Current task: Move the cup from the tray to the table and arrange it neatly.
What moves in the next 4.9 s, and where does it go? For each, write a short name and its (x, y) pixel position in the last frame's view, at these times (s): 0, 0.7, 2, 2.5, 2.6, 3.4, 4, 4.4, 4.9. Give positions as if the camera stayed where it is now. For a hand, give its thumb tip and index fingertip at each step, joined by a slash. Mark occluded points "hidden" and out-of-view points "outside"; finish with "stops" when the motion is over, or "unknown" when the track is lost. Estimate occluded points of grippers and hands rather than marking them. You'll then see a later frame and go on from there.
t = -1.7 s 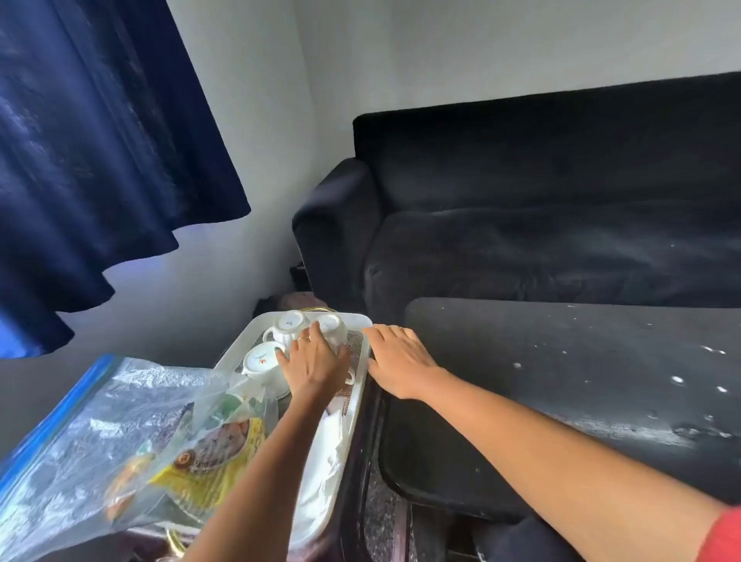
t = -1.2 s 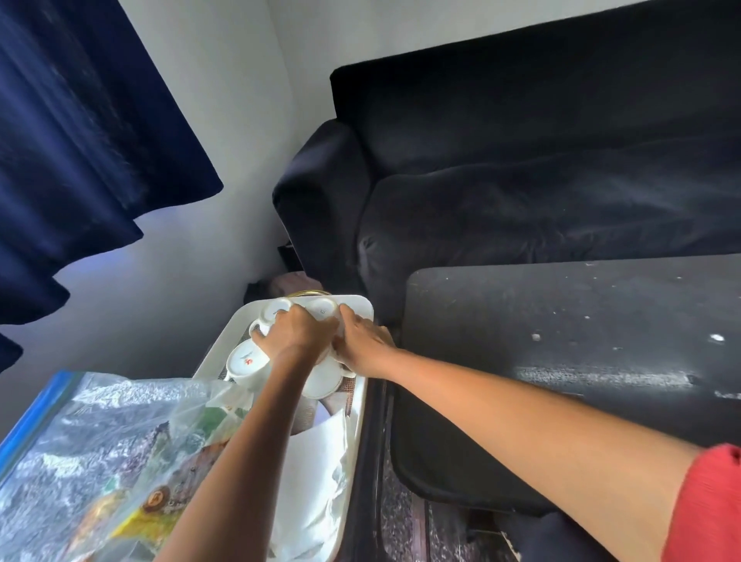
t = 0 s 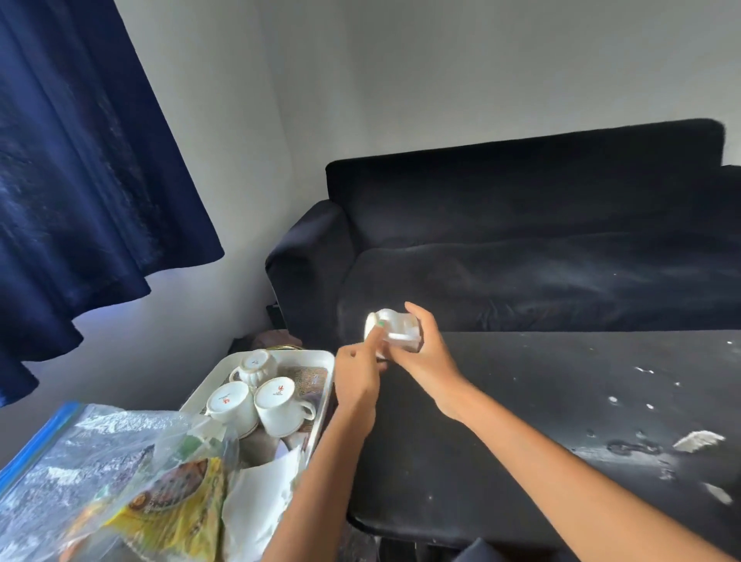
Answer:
small white gold-patterned teacup: (395, 330) (483, 375) (494, 417) (493, 421) stops
left hand: (380, 326)/(396, 347) (451, 369)/(467, 382) (490, 457)/(465, 417) (493, 469)/(485, 432) (495, 465)/(485, 438) (332, 414)/(306, 376) (312, 425)/(274, 389) (310, 432)/(273, 391) (313, 435)/(275, 394)
right hand: (376, 343)/(401, 301) (473, 376)/(496, 346) (470, 424)/(500, 400) (479, 439)/(507, 412) (492, 447)/(512, 416) (397, 395)/(389, 379) (282, 367)/(282, 351) (257, 371)/(257, 337) (254, 377)/(261, 350)

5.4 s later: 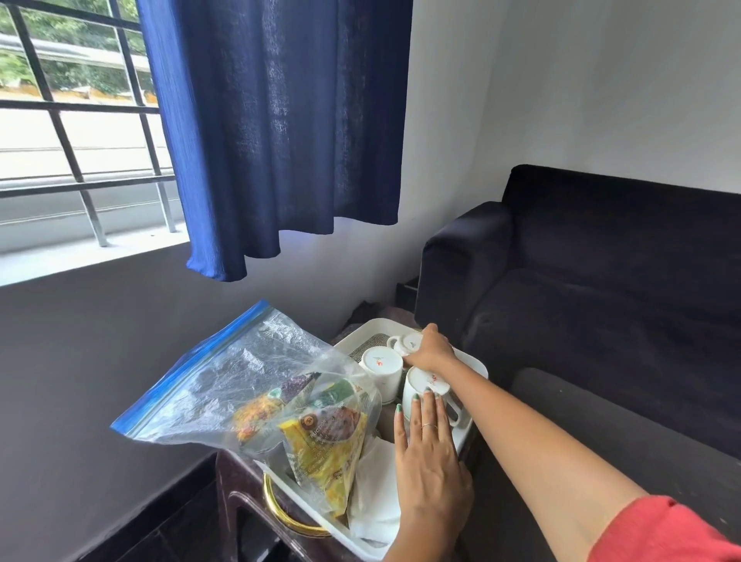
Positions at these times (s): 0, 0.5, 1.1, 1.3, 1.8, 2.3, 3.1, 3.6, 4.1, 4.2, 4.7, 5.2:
small white gold-patterned teacup: (702, 561) (702, 561) (702, 561) (702, 561) hidden hidden (704, 556) (693, 556) (688, 554) (676, 547) stops
small white gold-patterned teacup: (412, 345) (428, 329) (478, 355) (520, 374) (645, 486) outside outside outside outside stops
left hand: (457, 446)/(436, 384) (454, 443)/(432, 383) (487, 394)/(487, 405) (500, 391)/(503, 403) (648, 478)/(620, 495) outside outside outside outside/(648, 524) outside/(649, 512) (529, 436)/(497, 400) (424, 414)/(410, 398)
right hand: (400, 358)/(427, 334) (408, 338)/(440, 322) (465, 357)/(491, 353) (508, 381)/(538, 377) (637, 513)/(637, 490) outside/(721, 517) outside outside (714, 553)/outside (714, 541)/outside (534, 441)/(540, 415) (410, 405)/(430, 375)

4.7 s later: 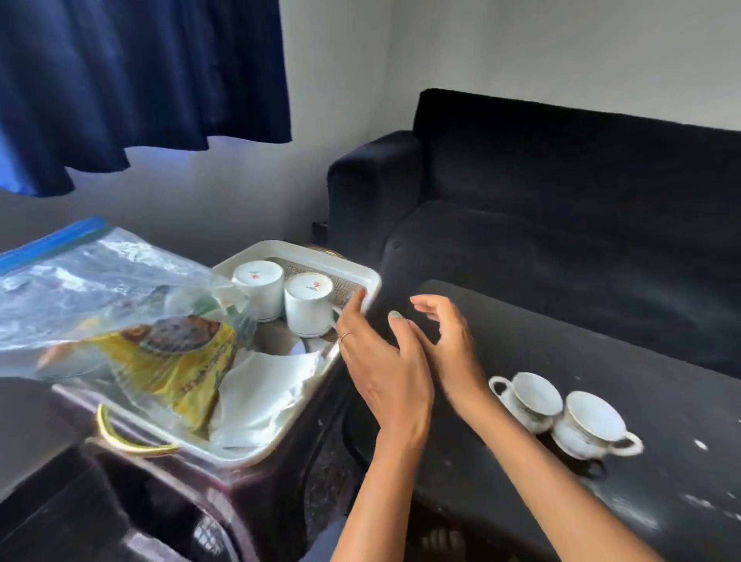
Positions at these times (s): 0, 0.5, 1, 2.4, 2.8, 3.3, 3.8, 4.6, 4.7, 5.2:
white mug with angular handle: (309, 304) (305, 297) (356, 276) (452, 344) (475, 353) (517, 424) (516, 441) (516, 451) stops
left hand: (389, 315)/(359, 286) (288, 315)/(279, 306) (331, 299)/(349, 293) (429, 330)/(489, 354) (428, 334)/(449, 335) (519, 401)/(522, 390) (522, 430)/(529, 403) (495, 349)/(487, 327) (483, 337)/(474, 312) (327, 304)/(288, 291)
right hand: (401, 323)/(407, 299) (283, 314)/(308, 284) (329, 302)/(349, 250) (478, 351)/(467, 315) (478, 366)/(488, 319) (503, 432)/(532, 393) (503, 449)/(537, 414) (508, 366)/(521, 337) (492, 356)/(501, 327) (332, 296)/(331, 278)

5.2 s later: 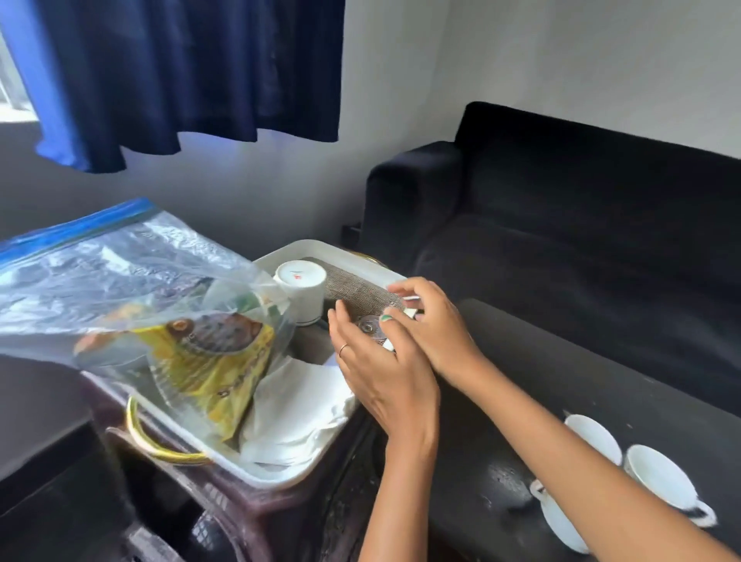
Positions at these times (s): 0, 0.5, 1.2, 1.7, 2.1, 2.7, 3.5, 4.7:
white mug with angular handle: (300, 291) (296, 286) (359, 286) (471, 327) (495, 350) (624, 422) (651, 536) (640, 545)
left hand: (382, 319)/(339, 300) (325, 311)/(299, 310) (364, 307)/(330, 297) (449, 325)/(471, 330) (507, 349)/(486, 333) (666, 461)/(640, 375) outside/(669, 490) (580, 429)/(576, 467)
right hand: (385, 310)/(384, 290) (282, 311)/(292, 249) (345, 303)/(375, 261) (456, 349)/(500, 315) (495, 384)/(530, 324) (615, 470)/(627, 369) outside/(681, 513) (602, 449)/(594, 420)

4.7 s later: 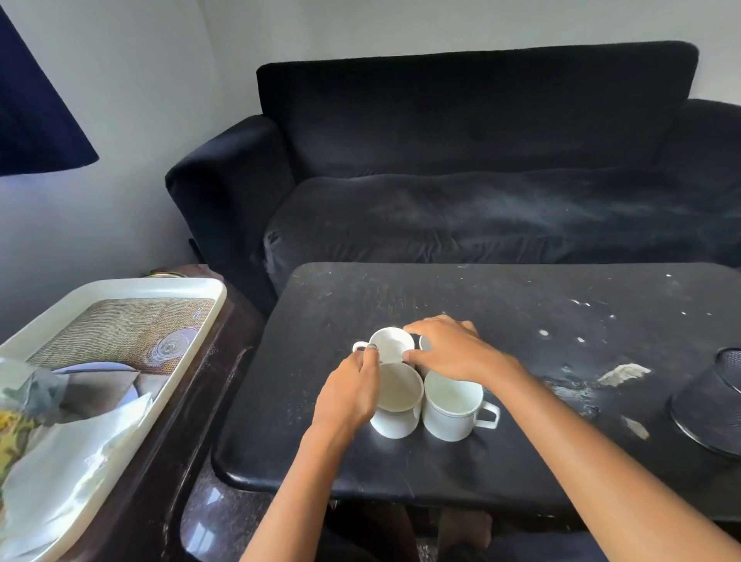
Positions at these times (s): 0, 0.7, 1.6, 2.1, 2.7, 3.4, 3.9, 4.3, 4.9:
small white gold-patterned teacup: (391, 348) (391, 306) (394, 291) stops
small white gold-patterned teacup: (438, 350) (438, 350) (438, 350) (443, 347) (438, 319) (431, 299) (433, 298) (432, 288) (432, 287)
left hand: (367, 344)/(380, 374) (373, 315)/(380, 315) (406, 312)/(409, 344) (422, 317)/(432, 353) (402, 297)/(420, 316) (388, 305)/(392, 304) (397, 323)/(386, 295) (397, 321)/(382, 293) (391, 317)/(398, 292)
right hand: (400, 348)/(399, 326) (400, 299)/(397, 288) (468, 341)/(457, 331) (456, 354)/(446, 335) (449, 318)/(445, 305) (445, 297)/(456, 288) (428, 313)/(456, 296) (428, 301)/(455, 286) (427, 299)/(462, 282)

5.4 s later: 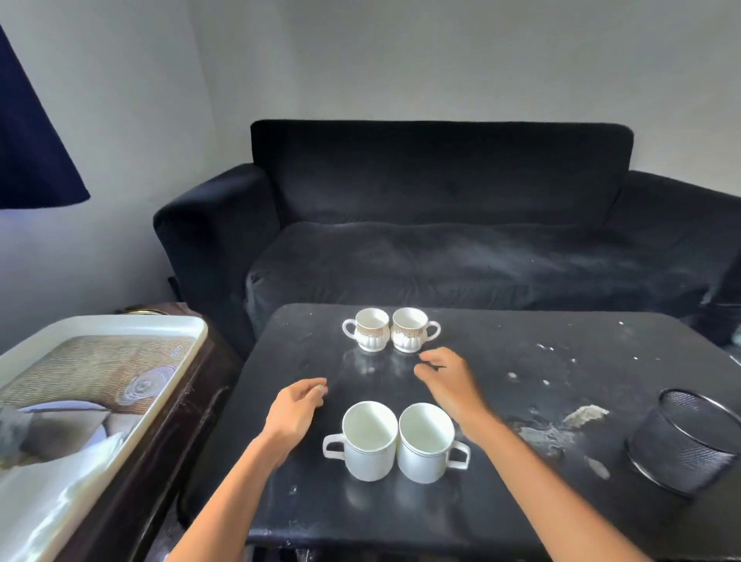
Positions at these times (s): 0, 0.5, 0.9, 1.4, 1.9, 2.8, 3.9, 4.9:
white mug with angular handle: (369, 440) (368, 439) (366, 419) (371, 369) (371, 356) stops
white mug with angular handle: (425, 443) (425, 443) (425, 443) (425, 443) (425, 443) (424, 444) (426, 374) (428, 362)
left hand: (320, 392)/(329, 385) (325, 444)/(315, 438) (389, 467)/(348, 393) (381, 395)/(342, 345) (383, 412)/(364, 363) (393, 444)/(380, 414) (396, 372)/(386, 356) (391, 392)/(360, 349)
right hand: (418, 370)/(414, 363) (358, 449)/(363, 401) (361, 419)/(364, 369) (363, 365)/(380, 338) (366, 354)/(384, 341) (390, 413)/(404, 381) (433, 381)/(425, 346) (400, 394)/(456, 356)

